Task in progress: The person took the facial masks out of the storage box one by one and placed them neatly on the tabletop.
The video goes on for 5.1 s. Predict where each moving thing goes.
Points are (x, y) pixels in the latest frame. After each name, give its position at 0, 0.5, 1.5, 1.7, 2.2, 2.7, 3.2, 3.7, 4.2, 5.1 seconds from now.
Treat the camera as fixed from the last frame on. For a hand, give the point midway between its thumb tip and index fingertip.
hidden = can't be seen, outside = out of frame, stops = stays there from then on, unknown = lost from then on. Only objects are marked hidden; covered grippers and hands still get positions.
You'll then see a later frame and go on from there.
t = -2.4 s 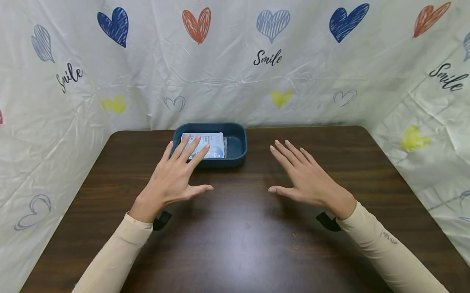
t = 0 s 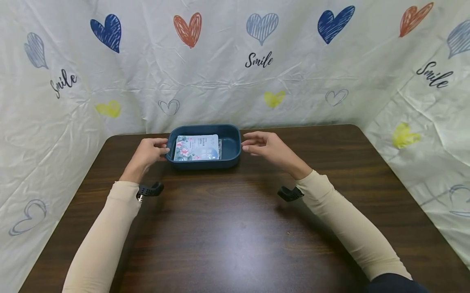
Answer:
blue floral facial mask packet: (197, 147) (197, 147) (197, 147) (197, 147) (196, 148) (194, 147) (193, 146) (195, 145) (200, 143) (220, 138)
right hand: (250, 142) (240, 136) (219, 133) (216, 134) (214, 135) (216, 137) (210, 144) (213, 140) (219, 136) (242, 130)

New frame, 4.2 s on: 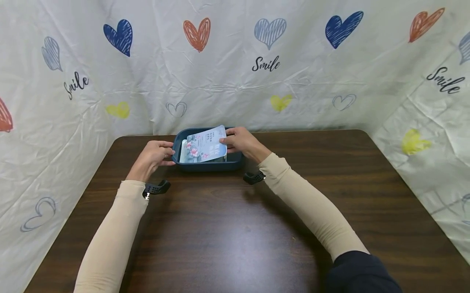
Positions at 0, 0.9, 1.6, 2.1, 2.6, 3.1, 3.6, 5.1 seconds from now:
blue floral facial mask packet: (206, 145) (226, 140) (240, 141) (249, 142) (260, 142) (268, 139) (273, 139) (270, 151)
right hand: (225, 139) (248, 132) (262, 131) (271, 131) (282, 133) (292, 133) (297, 134) (294, 144)

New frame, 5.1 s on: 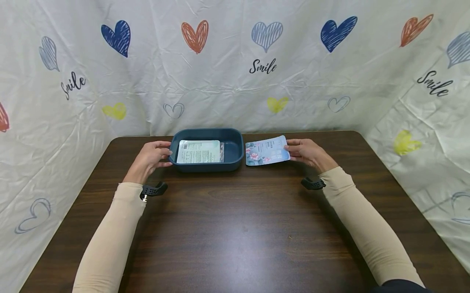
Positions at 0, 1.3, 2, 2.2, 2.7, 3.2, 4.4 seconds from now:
right hand: (291, 145) (296, 145) (292, 142) (289, 139) (279, 136) (261, 133) (226, 136)

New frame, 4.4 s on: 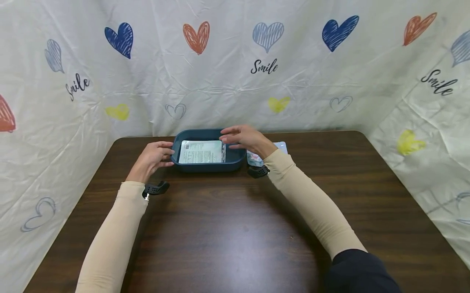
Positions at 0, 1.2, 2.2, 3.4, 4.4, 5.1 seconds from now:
pale green facial mask packet: (201, 151) (200, 152) (199, 150) (208, 144) (235, 138) (255, 139)
right hand: (228, 136) (219, 140) (217, 147) (228, 138) (257, 133) (279, 134)

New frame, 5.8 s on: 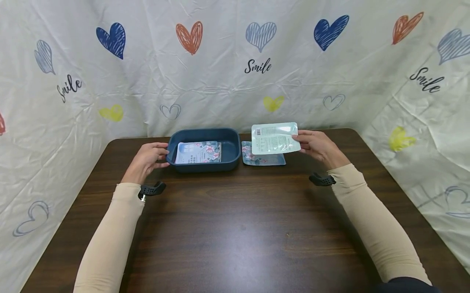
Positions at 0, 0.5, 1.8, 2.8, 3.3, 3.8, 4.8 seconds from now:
pale green facial mask packet: (275, 138) (288, 141) (308, 150) stops
right hand: (298, 135) (312, 137) (331, 144) (320, 135) (295, 128) (272, 126) (239, 129)

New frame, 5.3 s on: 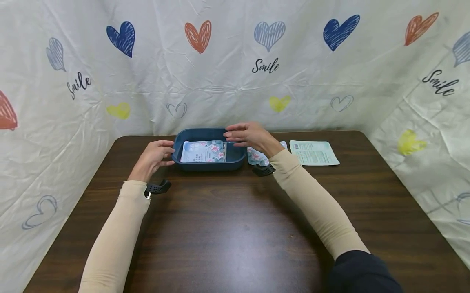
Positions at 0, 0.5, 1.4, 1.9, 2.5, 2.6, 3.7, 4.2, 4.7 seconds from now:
blue floral facial mask packet: (203, 151) (203, 151) (203, 151) (202, 151) (201, 150) (200, 149) (200, 146) (205, 144) (212, 143)
right hand: (233, 131) (225, 135) (219, 141) (221, 140) (222, 141) (220, 142) (217, 141) (224, 135) (231, 135)

